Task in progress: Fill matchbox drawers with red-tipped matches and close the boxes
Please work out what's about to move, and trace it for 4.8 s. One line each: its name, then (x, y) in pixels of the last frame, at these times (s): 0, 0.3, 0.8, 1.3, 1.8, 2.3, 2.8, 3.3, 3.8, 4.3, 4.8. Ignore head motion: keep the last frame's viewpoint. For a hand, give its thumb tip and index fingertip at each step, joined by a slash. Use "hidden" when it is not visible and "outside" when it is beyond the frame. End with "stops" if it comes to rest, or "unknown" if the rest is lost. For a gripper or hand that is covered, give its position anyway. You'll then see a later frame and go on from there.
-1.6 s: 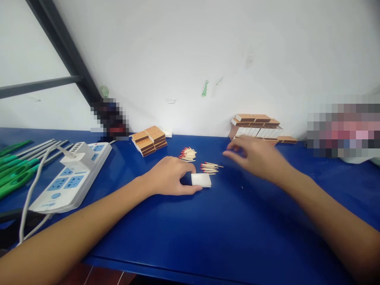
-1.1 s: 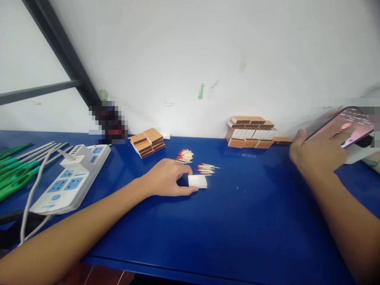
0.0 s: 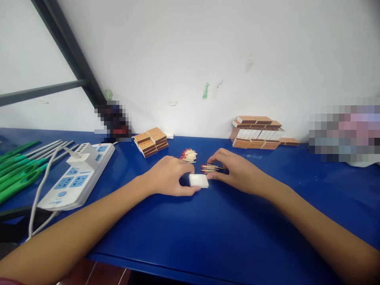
right hand: (207, 175)/(208, 165) (208, 172)/(211, 169) (212, 170)/(215, 170) (227, 169)/(231, 172) (227, 164)/(230, 168) (213, 171)/(215, 167) (211, 171)/(214, 172) (211, 172)/(220, 176) (213, 173)/(221, 177) (215, 173)/(221, 178) (219, 169)/(224, 174)

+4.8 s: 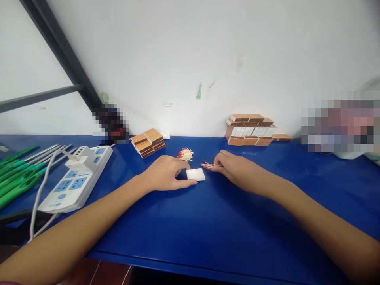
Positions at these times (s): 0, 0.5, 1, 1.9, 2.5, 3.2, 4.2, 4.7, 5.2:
bunch of red-tipped matches: (209, 167) (206, 169) (203, 175) (200, 177) stops
right hand: (213, 166)/(219, 171) (211, 168)/(215, 172) (206, 174)/(209, 176) (210, 175)/(211, 178) (207, 175)/(208, 179) (206, 176)/(210, 179) (204, 177)/(209, 180) (206, 174)/(207, 178) (204, 177)/(207, 180)

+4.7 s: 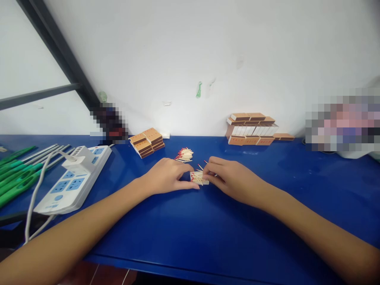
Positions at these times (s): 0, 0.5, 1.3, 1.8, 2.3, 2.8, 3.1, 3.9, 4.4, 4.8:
right hand: (207, 174)/(208, 178) (204, 177)/(207, 181) (202, 181)/(205, 181) (203, 178)/(204, 184) (206, 175)/(205, 179) (200, 180)/(202, 184) (199, 181)/(202, 184) (200, 182)/(203, 187) (204, 177)/(204, 179) (205, 175)/(206, 178)

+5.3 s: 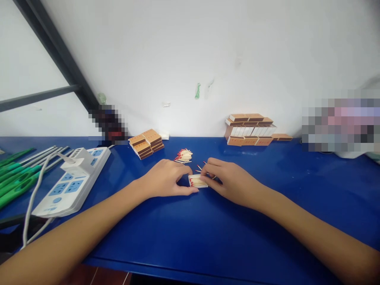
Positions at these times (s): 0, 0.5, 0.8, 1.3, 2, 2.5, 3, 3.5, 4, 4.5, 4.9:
white matchbox drawer: (198, 181) (197, 172) (194, 168) (196, 170) (197, 172) (197, 171) (193, 162) (195, 168) (199, 180) (198, 169) (197, 174)
bunch of red-tipped matches: (198, 181) (197, 172) (194, 168) (196, 170) (197, 171) (196, 171) (193, 162) (195, 168) (199, 180) (198, 168) (197, 173)
single red-tipped match: hidden (213, 179) (212, 179) (211, 173) (209, 165) (199, 168) hidden hidden hidden hidden hidden
single red-tipped match: hidden hidden (205, 173) (205, 173) hidden hidden (200, 171) (214, 153) (200, 177) hidden hidden
left hand: (198, 190)/(190, 179) (195, 180)/(189, 172) (193, 174)/(188, 167) (193, 177)/(187, 172) (195, 179)/(189, 174) (194, 179)/(190, 172) (190, 167)/(186, 157) (192, 174)/(188, 165) (198, 187)/(192, 179) (195, 176)/(192, 165) (197, 180)/(191, 173)
right hand: (204, 176)/(207, 181) (216, 159)/(216, 160) (216, 172)/(217, 171) (211, 167)/(212, 170) (210, 161)/(210, 163) (203, 168)/(201, 169) (205, 173)/(206, 174) (220, 154)/(221, 158) (205, 175)/(206, 179) (216, 158)/(218, 160) (213, 162)/(216, 166)

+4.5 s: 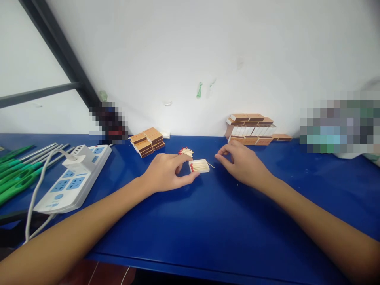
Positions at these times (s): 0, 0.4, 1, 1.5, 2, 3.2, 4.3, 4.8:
white matchbox drawer: (199, 167) (198, 172) (200, 175) (206, 194) (205, 192) (199, 178) (202, 185) (201, 180)
bunch of red-tipped matches: (199, 166) (198, 171) (200, 174) (206, 193) (205, 191) (199, 178) (202, 185) (201, 180)
single red-tipped match: (210, 165) (210, 160) (201, 171) hidden hidden hidden hidden hidden
small pinch of red-tipped matches: hidden hidden hidden hidden hidden hidden (184, 161) (193, 161)
left hand: (197, 174)/(193, 163) (198, 178)/(193, 171) (198, 181)/(194, 174) (203, 202)/(195, 191) (203, 200)/(193, 190) (199, 185)/(188, 178) (200, 193)/(188, 187) (198, 188)/(188, 183)
right hand: (217, 156)/(219, 158) (214, 161)/(217, 164) (209, 168)/(208, 170) (201, 159)/(201, 159) (187, 157)/(190, 157) (203, 175)/(206, 177) (189, 160)/(191, 160) (197, 159)/(200, 161)

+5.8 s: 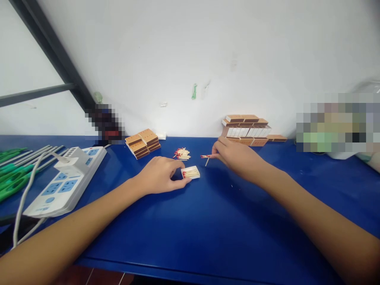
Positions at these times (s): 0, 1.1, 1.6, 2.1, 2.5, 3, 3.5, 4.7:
small pinch of red-tipped matches: (207, 158) (192, 173) (192, 174) (191, 175) (191, 175) stops
right hand: (210, 155)/(215, 157) (196, 173)/(198, 170) (203, 173)/(206, 176) (198, 175)/(203, 175) (197, 174)/(200, 176) (196, 174)/(200, 175) (197, 171)/(197, 174) (206, 162)/(207, 164)

